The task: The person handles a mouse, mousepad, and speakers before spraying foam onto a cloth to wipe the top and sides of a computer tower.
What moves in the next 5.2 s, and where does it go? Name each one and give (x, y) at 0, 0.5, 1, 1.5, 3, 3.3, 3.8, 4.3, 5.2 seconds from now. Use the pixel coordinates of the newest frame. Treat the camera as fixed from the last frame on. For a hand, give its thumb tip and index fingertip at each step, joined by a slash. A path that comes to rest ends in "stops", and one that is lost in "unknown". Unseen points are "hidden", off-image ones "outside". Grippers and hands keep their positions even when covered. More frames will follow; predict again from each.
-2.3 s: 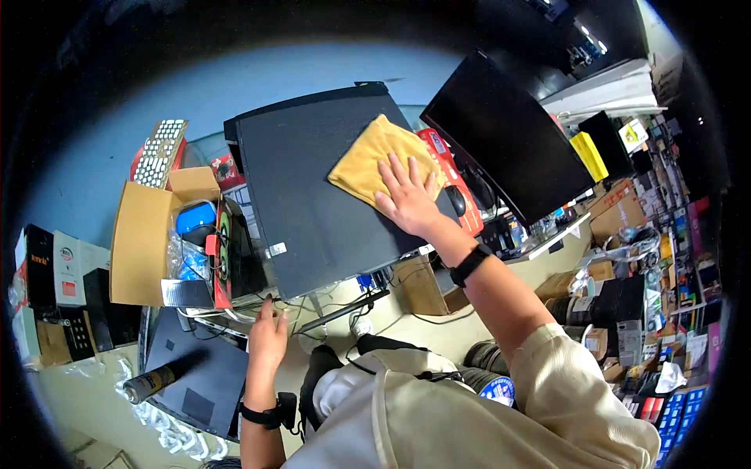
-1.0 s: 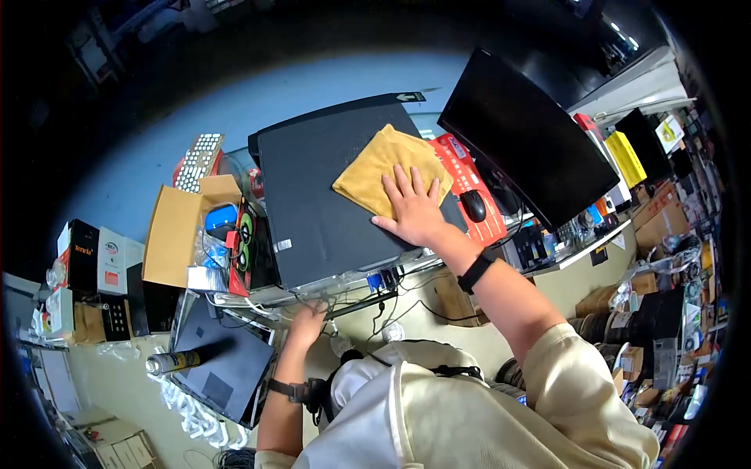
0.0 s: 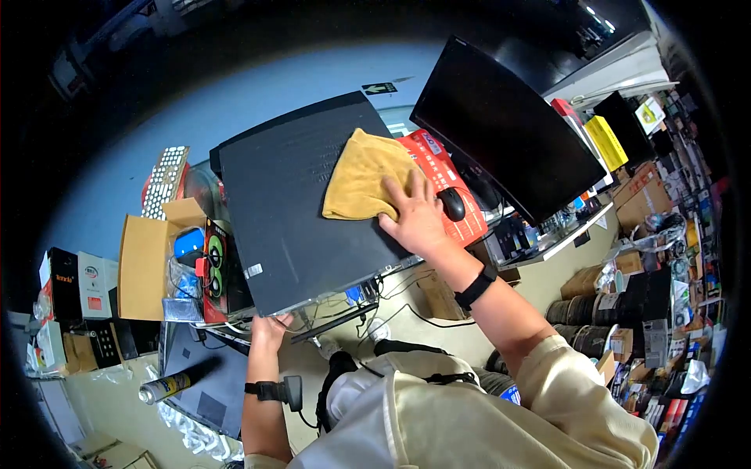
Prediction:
black computer tower: (307, 205) (302, 213) (289, 212) (271, 205) (272, 194) (298, 184) (309, 178) (326, 165) (340, 154)
yellow cloth: (368, 178) (374, 180) (377, 182) (361, 191) (401, 186) (416, 188) (431, 182) (440, 187) (456, 196)
black cable: hidden hidden hidden (232, 372) (214, 299) (222, 323) (269, 321) (251, 304) hidden
left hand: (261, 297)/(276, 296) (262, 303)/(273, 302) (234, 330)/(246, 324) (195, 338)/(201, 328) (219, 312)/(220, 291) (242, 332)/(229, 316) (293, 369)/(279, 329) (260, 331)/(236, 295) (308, 314)/(226, 228)
right hand: (382, 218)/(390, 179) (396, 215)/(407, 178) (402, 218)/(408, 186) (378, 223)/(383, 200) (409, 214)/(398, 198) (422, 213)/(414, 198) (432, 213)/(424, 197) (438, 211)/(421, 201) (484, 203)/(467, 180)

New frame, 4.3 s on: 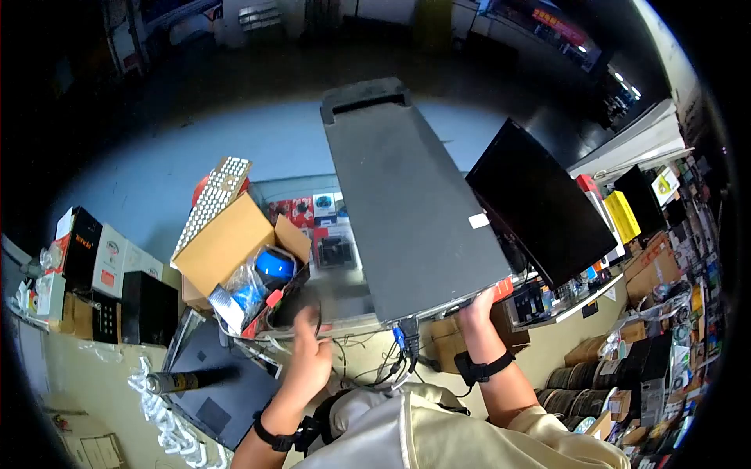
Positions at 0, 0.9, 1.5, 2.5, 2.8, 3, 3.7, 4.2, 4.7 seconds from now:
yellow cloth: (493, 246) (506, 254) (447, 198) (414, 192) (410, 166) (440, 250) (424, 171) (506, 85) (400, 106)
left hand: (325, 343)/(309, 307) (410, 323)/(354, 243) (423, 320)/(370, 232) (424, 318)/(388, 249) (424, 316)/(385, 235) (438, 314)/(425, 255) (427, 317)/(386, 235) (456, 313)/(394, 213) (455, 296)/(387, 215)
right hand: (487, 265)/(474, 256) (527, 261)/(514, 243) (445, 229)/(434, 182) (389, 237)/(378, 176) (375, 194)/(377, 144) (440, 308)/(435, 243) (422, 219)/(419, 167) (515, 60)/(493, 61) (387, 94)/(382, 80)

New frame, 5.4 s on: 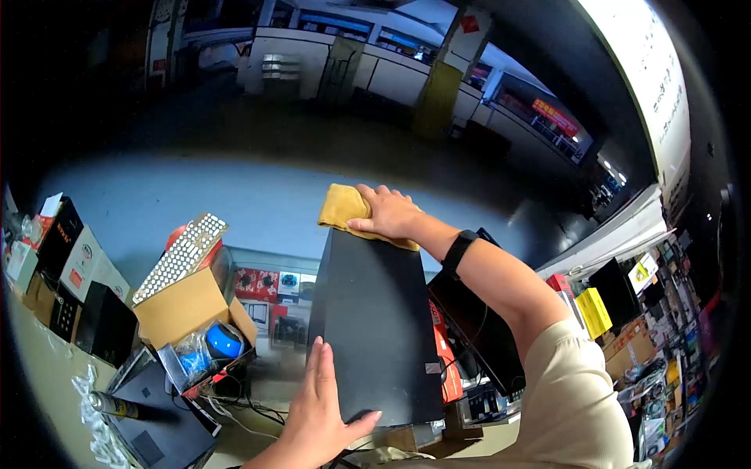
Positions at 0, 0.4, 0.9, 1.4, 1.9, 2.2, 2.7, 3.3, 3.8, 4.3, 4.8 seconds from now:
yellow cloth: (358, 213) (347, 210) (343, 214) (331, 208) (331, 210) (333, 200) (360, 207) (377, 245) (349, 245) (392, 324) (378, 253)
right hand: (348, 224)/(358, 187) (330, 216)/(346, 190) (339, 216)/(325, 191) (328, 211)/(328, 191) (332, 205)/(328, 184) (344, 195)/(345, 184) (391, 233)/(376, 194) (350, 244)/(384, 233) (356, 272)/(353, 236) (427, 373)/(413, 331) (374, 278)/(396, 240)

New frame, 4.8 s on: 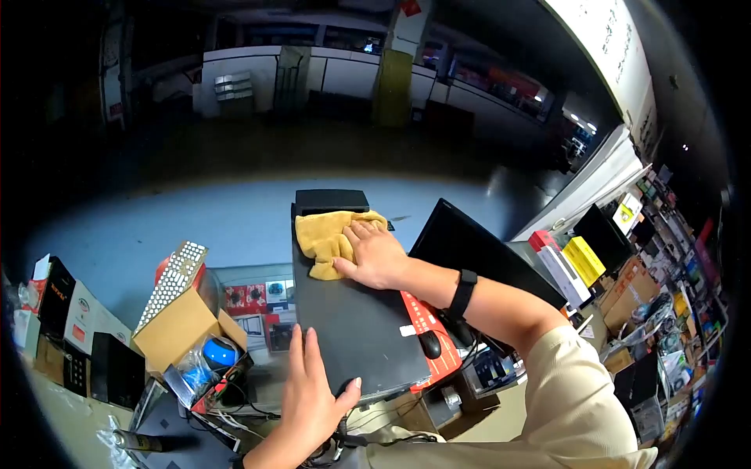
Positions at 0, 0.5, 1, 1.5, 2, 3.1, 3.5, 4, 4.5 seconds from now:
yellow cloth: (334, 239) (335, 236) (366, 294) (404, 356) (369, 352) (322, 185) (354, 224) (390, 340) (353, 276)
left hand: (355, 384)/(306, 332) (353, 384)/(307, 330) (352, 387)/(299, 327) (356, 400)/(303, 325) (360, 397)/(292, 327) (353, 403)/(295, 326) (345, 406)/(300, 330) (365, 340)/(322, 288) (365, 356)/(338, 291)
right hand: (333, 262)/(350, 225) (310, 270)/(309, 225) (365, 318)/(374, 265) (416, 388)/(400, 340) (381, 397)/(342, 367) (313, 180)/(329, 176) (361, 249)/(363, 223) (391, 380)/(391, 332) (356, 267)/(343, 268)

